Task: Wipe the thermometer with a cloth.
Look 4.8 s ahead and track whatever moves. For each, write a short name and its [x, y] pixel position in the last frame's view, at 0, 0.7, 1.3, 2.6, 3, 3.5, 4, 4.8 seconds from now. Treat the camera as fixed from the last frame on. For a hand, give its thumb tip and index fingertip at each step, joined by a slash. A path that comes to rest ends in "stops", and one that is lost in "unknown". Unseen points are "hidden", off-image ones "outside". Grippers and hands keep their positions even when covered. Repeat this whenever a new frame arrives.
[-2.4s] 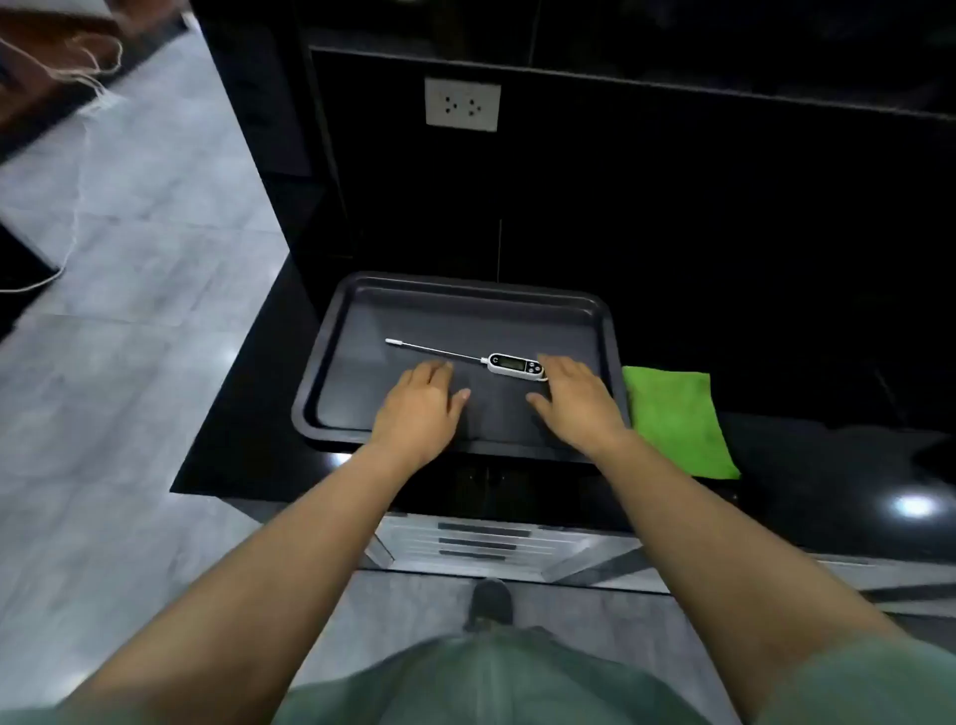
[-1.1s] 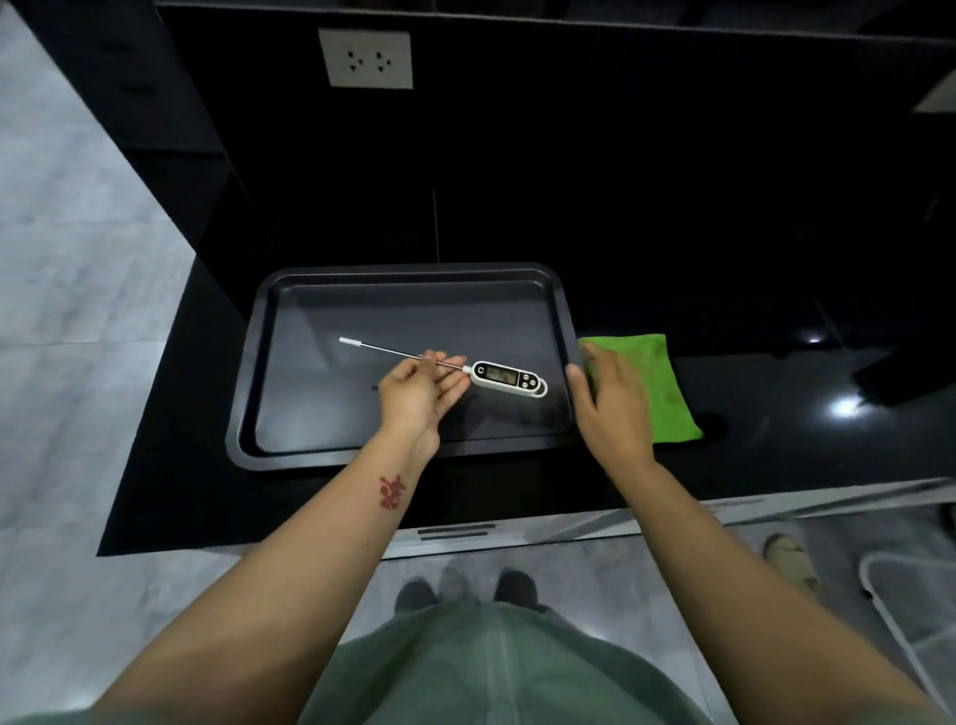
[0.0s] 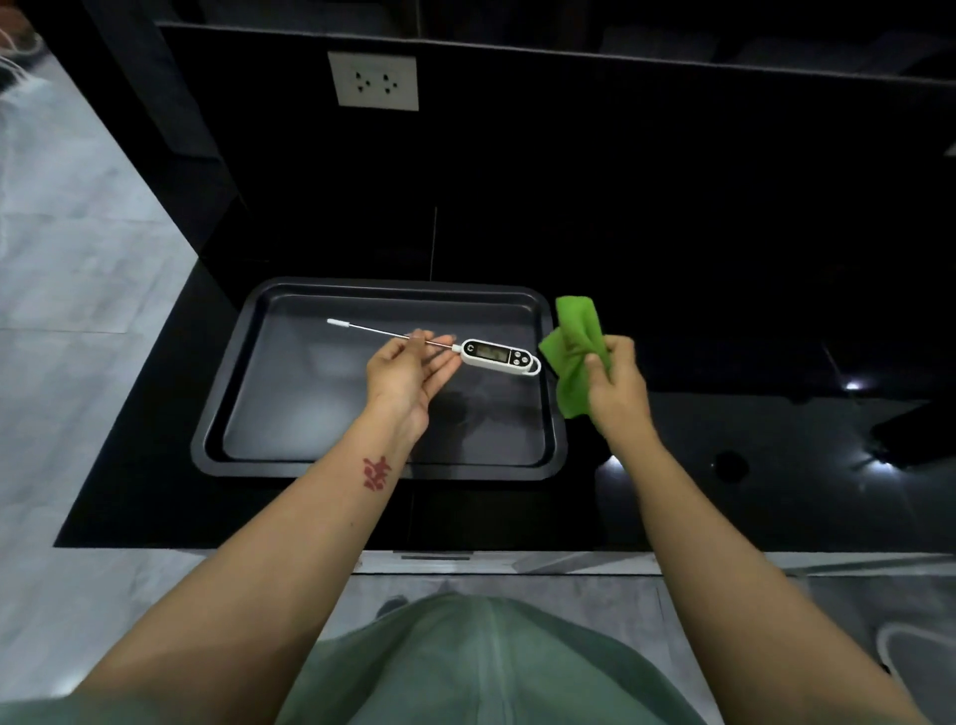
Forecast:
white digital probe thermometer: [471, 350] [463, 350] [447, 366] [444, 359] [440, 360] [448, 354] [440, 355] [426, 336]
green cloth: [574, 354] [508, 389] [479, 405] [486, 418] [486, 418] [496, 410] [481, 408] [484, 400]
left hand: [421, 335]/[433, 338] [379, 311]/[390, 320] [381, 308]/[391, 321] [380, 297]/[383, 307] [380, 300]/[375, 313] [383, 307]/[389, 305] [378, 293]/[378, 302] [363, 286]/[363, 286]
right hand: [590, 356]/[593, 347] [517, 341]/[510, 342] [466, 354]/[471, 370] [468, 344]/[457, 353] [463, 346]/[453, 362] [470, 336]/[460, 361] [462, 331]/[453, 338] [458, 332]/[452, 344]

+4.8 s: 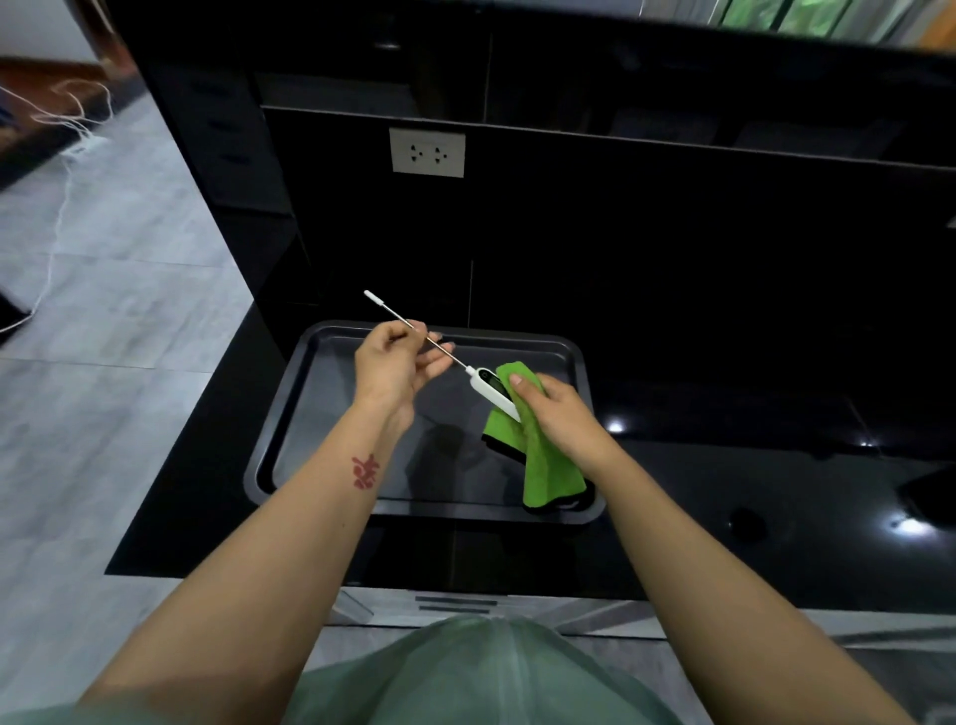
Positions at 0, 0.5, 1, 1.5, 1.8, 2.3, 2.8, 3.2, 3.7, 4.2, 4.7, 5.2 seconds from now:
white digital probe thermometer: [480, 378] [477, 374] [486, 389] [481, 374] [485, 386] [478, 370] [460, 350] [497, 378] [519, 402] [515, 394] [487, 393] [464, 425]
green cloth: [535, 441] [538, 442] [522, 441] [534, 439] [520, 434] [529, 436] [551, 432] [573, 400] [560, 383] [550, 396] [547, 411] [567, 401]
left hand: [422, 330]/[423, 331] [421, 327]/[423, 326] [438, 334]/[432, 342] [432, 325]/[435, 332] [442, 331]/[438, 343] [445, 321]/[443, 339] [467, 353]/[468, 366] [499, 400]/[502, 406] [515, 416]/[513, 431] [511, 403]/[501, 419] [484, 401]/[477, 416] [457, 424]/[461, 438]
right hand: [509, 375]/[500, 387] [513, 372]/[501, 387] [505, 371]/[494, 385] [519, 368]/[502, 378] [495, 364]/[489, 385] [515, 369]/[511, 395] [556, 380]/[550, 388] [579, 347]/[569, 359] [560, 330]/[549, 339] [549, 342]/[540, 352] [561, 356]/[549, 371] [572, 356]/[565, 361]

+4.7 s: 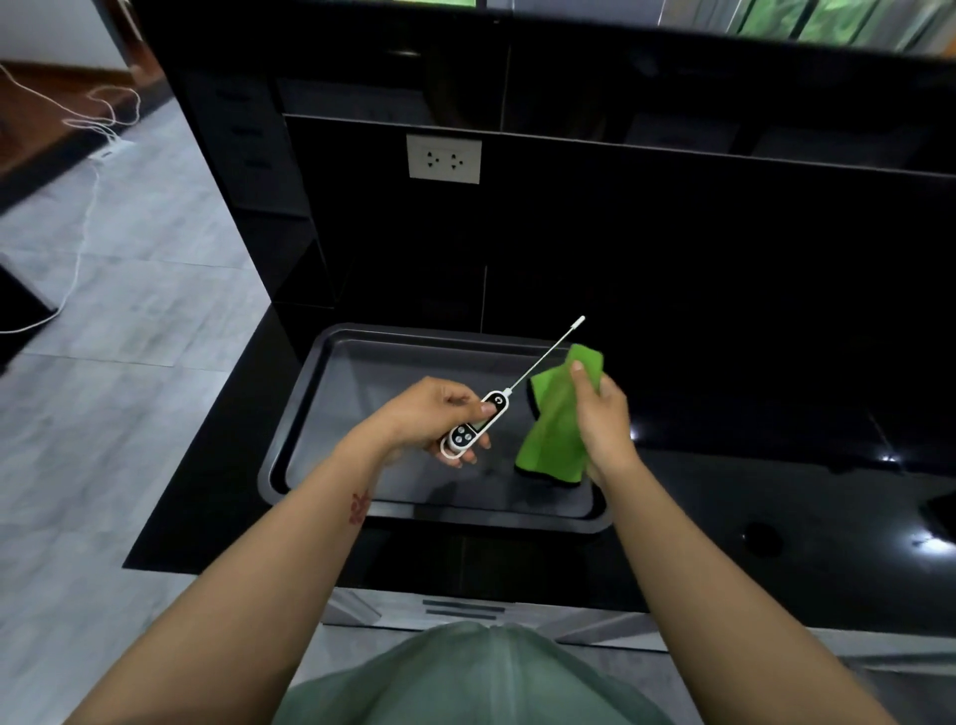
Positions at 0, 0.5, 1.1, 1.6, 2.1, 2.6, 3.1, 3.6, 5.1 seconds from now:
white digital probe thermometer: [499, 399] [475, 430] [486, 449] [503, 427] [504, 414] [475, 418] [445, 414] [483, 438] [504, 407]
green cloth: [559, 419] [579, 409] [576, 399] [556, 413] [556, 400] [574, 406] [573, 415] [564, 399] [570, 428]
left hand: [495, 407]/[488, 423] [469, 430]/[472, 444] [480, 461]/[473, 459] [500, 438]/[491, 438] [501, 422]/[493, 428] [472, 425]/[470, 431] [442, 411]/[442, 423] [481, 442]/[471, 447] [509, 416]/[499, 419]
right hand: [574, 364]/[561, 378] [585, 364]/[577, 369] [580, 353]/[571, 359] [554, 361]/[542, 369] [560, 349]/[549, 358] [597, 357]/[581, 367] [561, 368]/[556, 369] [576, 350]/[564, 358] [567, 370]/[561, 377]

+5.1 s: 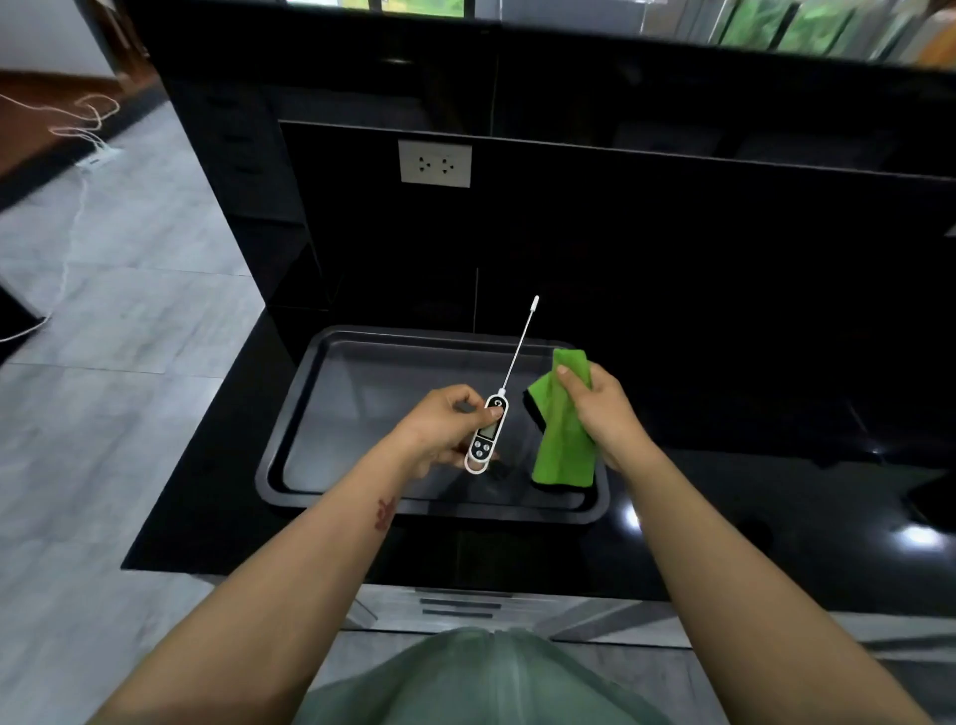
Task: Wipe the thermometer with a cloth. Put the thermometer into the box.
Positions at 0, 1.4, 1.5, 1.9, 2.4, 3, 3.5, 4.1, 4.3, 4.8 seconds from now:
white digital probe thermometer: [497, 402] [535, 423] [526, 420] [491, 420] [477, 445] stops
green cloth: [562, 422] [651, 467] stops
left hand: [502, 411]/[492, 414] [542, 433]/[535, 433] [535, 430]/[522, 429] [499, 422]/[492, 432] [467, 460]/[456, 423] [453, 486]/[437, 440] [450, 583]/[419, 529] [428, 661]/[404, 633] [436, 636]/[430, 638] [425, 583]/[463, 586]
right hand: [558, 365]/[552, 373] [625, 435]/[641, 402] [599, 424]/[613, 391] [509, 450]/[518, 433] [505, 451]/[503, 416] [531, 484]/[542, 444] [578, 569]/[595, 521] [583, 593]/[603, 544] [585, 591]/[606, 544] [588, 587]/[607, 543]

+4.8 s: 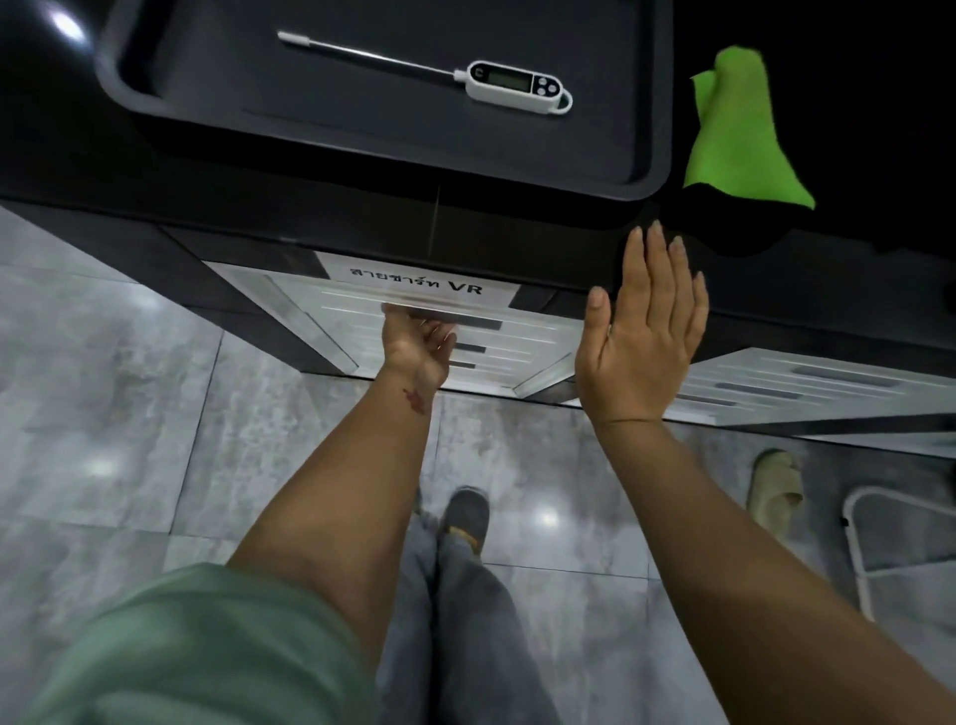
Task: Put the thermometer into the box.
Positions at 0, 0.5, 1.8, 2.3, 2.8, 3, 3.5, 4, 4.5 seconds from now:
white drawer: [441, 317] [425, 355] [441, 378] stops
white cardboard backing card: hidden [407, 403] [407, 403] [416, 355] [417, 375] [416, 427] hidden outside outside
clear plastic blister case: hidden hidden hidden hidden hidden hidden hidden [257, 17] [353, 59]
left hand: [395, 299]/[442, 307] [379, 376]/[429, 381] [431, 393]/[398, 346] [400, 380]/[383, 338] [413, 364]/[392, 350] [418, 364]/[383, 344] [350, 139]/[242, 23] [302, 15]/[369, 57] outside/[369, 41]
right hand: [612, 284]/[651, 235] [611, 286]/[652, 233] [496, 399]/[520, 355] [473, 400]/[492, 350] [488, 383]/[501, 359] [497, 373]/[524, 352] [563, 241]/[591, 254] [455, 120]/[488, 159] [565, 8]/[562, 24]

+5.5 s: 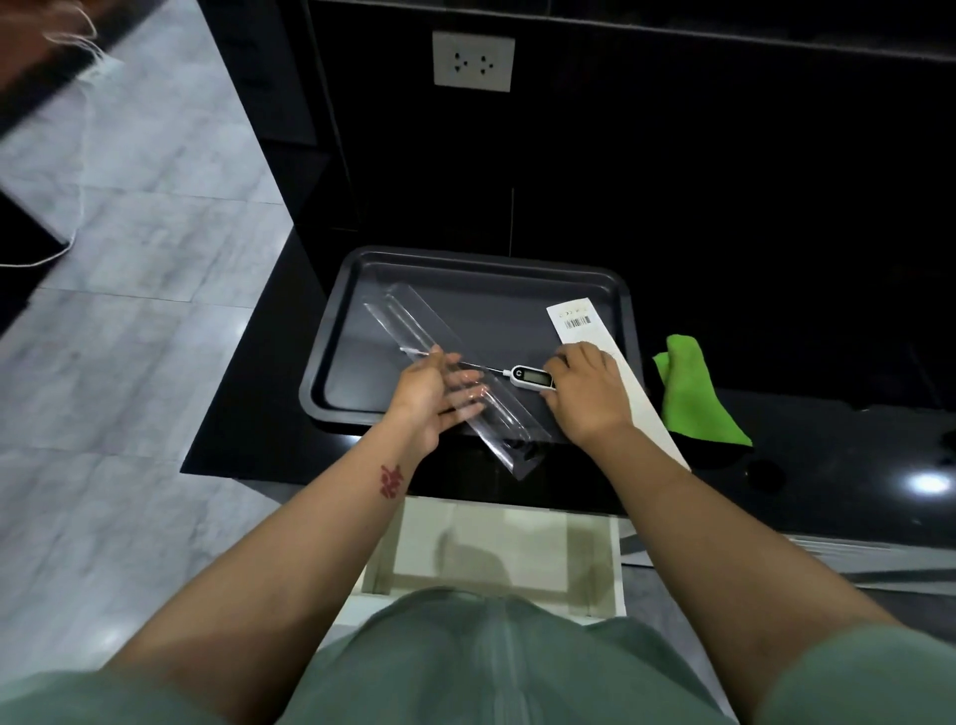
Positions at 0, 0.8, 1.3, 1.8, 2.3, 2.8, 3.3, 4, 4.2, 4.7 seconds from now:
white digital probe thermometer: [517, 375] [484, 355] [479, 371] [485, 362] [474, 360] [456, 345] [438, 336] [428, 330] [422, 327] [458, 345]
white cardboard backing card: [624, 381] [624, 381] [624, 381] [624, 381] [599, 383] [597, 381] [590, 403] [604, 405] [605, 405] [596, 403]
clear plastic blister case: [457, 380] [445, 357] [447, 354] [454, 346] [453, 345] [433, 333] [402, 323] [388, 312] [384, 311] [402, 323]
left hand: [438, 349]/[463, 362] [432, 333]/[455, 342] [435, 336]/[465, 344] [446, 330]/[484, 342] [469, 332]/[474, 338] [465, 345]/[469, 337] [436, 329]/[450, 333] [426, 320]/[442, 327] [422, 318]/[434, 324] [456, 337]/[476, 343]
right hand: [544, 385]/[549, 362] [513, 381]/[509, 359] [496, 385]/[482, 357] [515, 357]/[505, 350] [572, 366]/[614, 340] [579, 339]/[615, 324] [514, 359]/[552, 364] [522, 372]/[558, 369] [523, 372]/[559, 369] [518, 365]/[544, 358]

